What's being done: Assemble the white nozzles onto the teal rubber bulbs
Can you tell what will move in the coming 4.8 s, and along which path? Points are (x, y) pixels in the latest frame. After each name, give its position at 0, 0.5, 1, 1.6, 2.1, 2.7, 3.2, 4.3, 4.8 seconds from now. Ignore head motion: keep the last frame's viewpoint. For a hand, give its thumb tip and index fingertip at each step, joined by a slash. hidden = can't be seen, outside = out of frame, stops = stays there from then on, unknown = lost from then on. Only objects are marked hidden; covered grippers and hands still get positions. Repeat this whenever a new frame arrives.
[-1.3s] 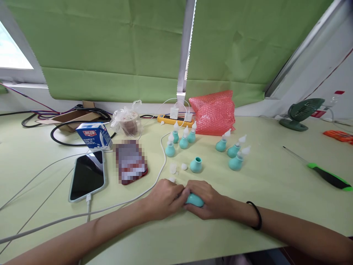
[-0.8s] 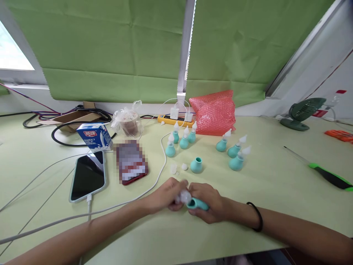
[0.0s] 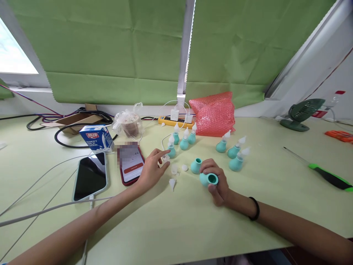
teal rubber bulb: (208, 179) (206, 154) (202, 156) stops
teal rubber bulb: (221, 147) (221, 147) (221, 147) (220, 146) (213, 152) (193, 196) (194, 192) (201, 197) (198, 195)
clear nozzle collar: (225, 139) (225, 139) hidden hidden hidden hidden (190, 190) (191, 178) (189, 181)
white nozzle tip: (228, 135) (228, 135) (228, 135) (224, 134) hidden hidden (179, 183) hidden hidden
left hand: (169, 162)/(172, 153) (166, 167)/(173, 158) (185, 204)/(177, 208) (183, 197)/(178, 198) (186, 195)/(180, 197) (188, 189)/(179, 201) (181, 169)/(176, 197) (185, 185)/(186, 183) (189, 186)/(189, 187)
right hand: (211, 185)/(204, 174) (209, 149)/(205, 147) (210, 147)/(212, 134) (206, 146)/(208, 138) (209, 156)/(217, 146) (190, 206)/(200, 216) (191, 202)/(197, 209) (197, 198)/(195, 203) (195, 207)/(202, 192)

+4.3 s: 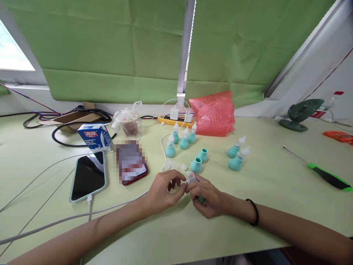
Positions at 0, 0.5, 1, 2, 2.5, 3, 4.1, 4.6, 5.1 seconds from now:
teal rubber bulb: (201, 197) (198, 196) (198, 197) (197, 199) (197, 199) (198, 199) (199, 197) (197, 197) (193, 204)
clear nozzle collar: (191, 178) (189, 181) (190, 181) (190, 183) (189, 182) (190, 182) (189, 188) (182, 192) (185, 201)
left hand: (184, 185)/(186, 183) (189, 185)/(189, 186) (187, 184)/(189, 184) (185, 187)/(188, 191) (185, 187)/(185, 192) (187, 187)/(190, 186) (182, 179)/(180, 183) (190, 192)/(181, 201) (191, 188)/(175, 202)
right hand: (196, 197)/(194, 203) (194, 207)/(202, 192) (192, 202)/(203, 187) (193, 205)/(199, 189) (194, 206)/(200, 190) (192, 203)/(200, 187) (192, 202)/(203, 197) (188, 202)/(194, 195) (184, 217)/(181, 205)

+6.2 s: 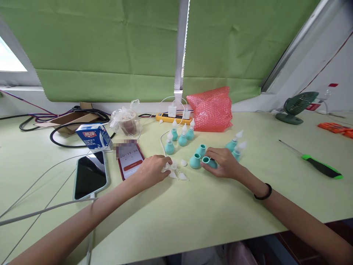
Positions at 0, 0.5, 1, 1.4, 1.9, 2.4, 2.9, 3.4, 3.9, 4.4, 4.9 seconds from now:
teal rubber bulb: (236, 155) (236, 155) (234, 157) (232, 158) (216, 191) (199, 201) (206, 203) (199, 193) (198, 198) stops
clear nozzle collar: (238, 149) (238, 149) (237, 150) (237, 151) (207, 184) (186, 197) (192, 200) (186, 176) (187, 182) stops
white nozzle tip: (242, 145) (242, 145) (241, 146) (241, 147) (200, 182) (178, 195) (185, 169) hidden hidden hidden hidden
left hand: (168, 170)/(171, 166) (163, 168)/(167, 164) (161, 170)/(161, 173) (163, 170)/(168, 168) (182, 196)/(177, 193) (181, 187)/(172, 210) (186, 171)/(181, 170) (178, 172)/(180, 166) (182, 185)/(185, 182) (181, 185)/(183, 186) (180, 184)/(182, 185)
right hand: (203, 164)/(207, 162) (204, 160)/(209, 159) (218, 144)/(221, 141) (235, 154)/(245, 145) (215, 189)/(206, 182) (194, 203)/(190, 202) (200, 207)/(195, 197) (191, 180)/(190, 182) (187, 183)/(191, 188) (186, 186)/(192, 189) (188, 188)/(193, 190)

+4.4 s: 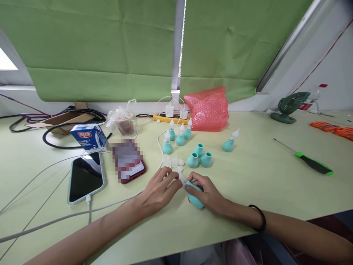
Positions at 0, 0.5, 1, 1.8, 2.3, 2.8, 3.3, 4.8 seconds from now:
teal rubber bulb: (195, 196) (195, 195) (198, 190) (192, 198) (202, 205) (209, 184) (215, 147) hidden
clear nozzle collar: (184, 180) (184, 180) (187, 174) (175, 192) (176, 185) (179, 190) (176, 179) hidden
left hand: (178, 185)/(181, 185) (177, 183)/(179, 184) (175, 175)/(176, 179) (182, 188)/(177, 194) (178, 173)/(168, 192) (179, 192)/(181, 189) (177, 184)/(178, 176) (177, 186)/(180, 177)
right hand: (184, 186)/(190, 188) (186, 188)/(191, 190) (190, 179)/(193, 183) (184, 203)/(184, 201) (195, 213)/(193, 208) (207, 184)/(203, 182) (215, 145)/(216, 143) unknown

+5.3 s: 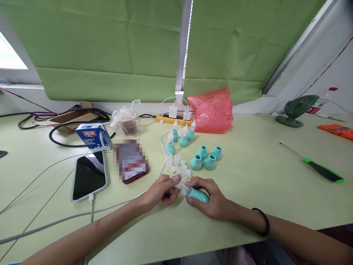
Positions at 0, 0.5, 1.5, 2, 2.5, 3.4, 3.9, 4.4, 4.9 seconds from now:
teal rubber bulb: (198, 195) (197, 202) (201, 197) (198, 196) (198, 191) (205, 184) (203, 185) (198, 198) (201, 214)
clear nozzle collar: (185, 189) (182, 199) (189, 184) (187, 183) (186, 180) (196, 170) (190, 175) (181, 191) (181, 197)
white nozzle tip: (179, 184) (174, 167) hidden hidden hidden hidden hidden hidden hidden
left hand: (179, 172)/(170, 198) (172, 173)/(177, 159) (180, 186)/(188, 179) (181, 187)/(185, 185) (181, 182)/(185, 180) (178, 182)/(180, 185) (177, 178)/(180, 179) (186, 190)/(179, 194) (186, 185)/(170, 200)
right hand: (190, 201)/(188, 190) (188, 209)/(183, 199) (190, 186)/(187, 188) (189, 188)/(187, 187) (189, 187)/(187, 183) (197, 180)/(195, 174) (193, 184)/(192, 177) (189, 202)/(186, 192) (191, 223)/(188, 213)

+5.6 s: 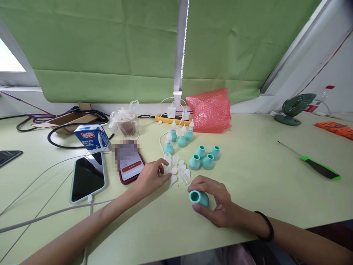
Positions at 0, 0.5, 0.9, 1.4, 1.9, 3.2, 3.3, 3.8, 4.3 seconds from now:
teal rubber bulb: (199, 199) (210, 133) (204, 142) stops
teal rubber bulb: (189, 135) (189, 135) (189, 135) (190, 129) (194, 196) (191, 196) (190, 196) (193, 198) (192, 198)
clear nozzle collar: (191, 129) (191, 129) (191, 129) (193, 121) (187, 195) (184, 178) stops
white nozzle tip: (191, 124) (191, 124) (191, 124) (194, 116) (181, 195) hidden hidden hidden hidden
left hand: (170, 174)/(168, 168) (168, 178)/(169, 171) (168, 179)/(169, 173) (170, 175)/(170, 172) (180, 193)/(175, 190) (172, 178)/(181, 169) (176, 183)/(182, 172) (174, 191)/(178, 186) (180, 183)/(178, 182)
right hand: (194, 205)/(189, 192) (209, 129)/(208, 128) (201, 137)/(202, 129) (192, 121)/(194, 121) (182, 197)/(185, 196) (185, 185)/(183, 185) (184, 182)/(181, 182) (185, 179)/(181, 189) (185, 181)/(179, 184)

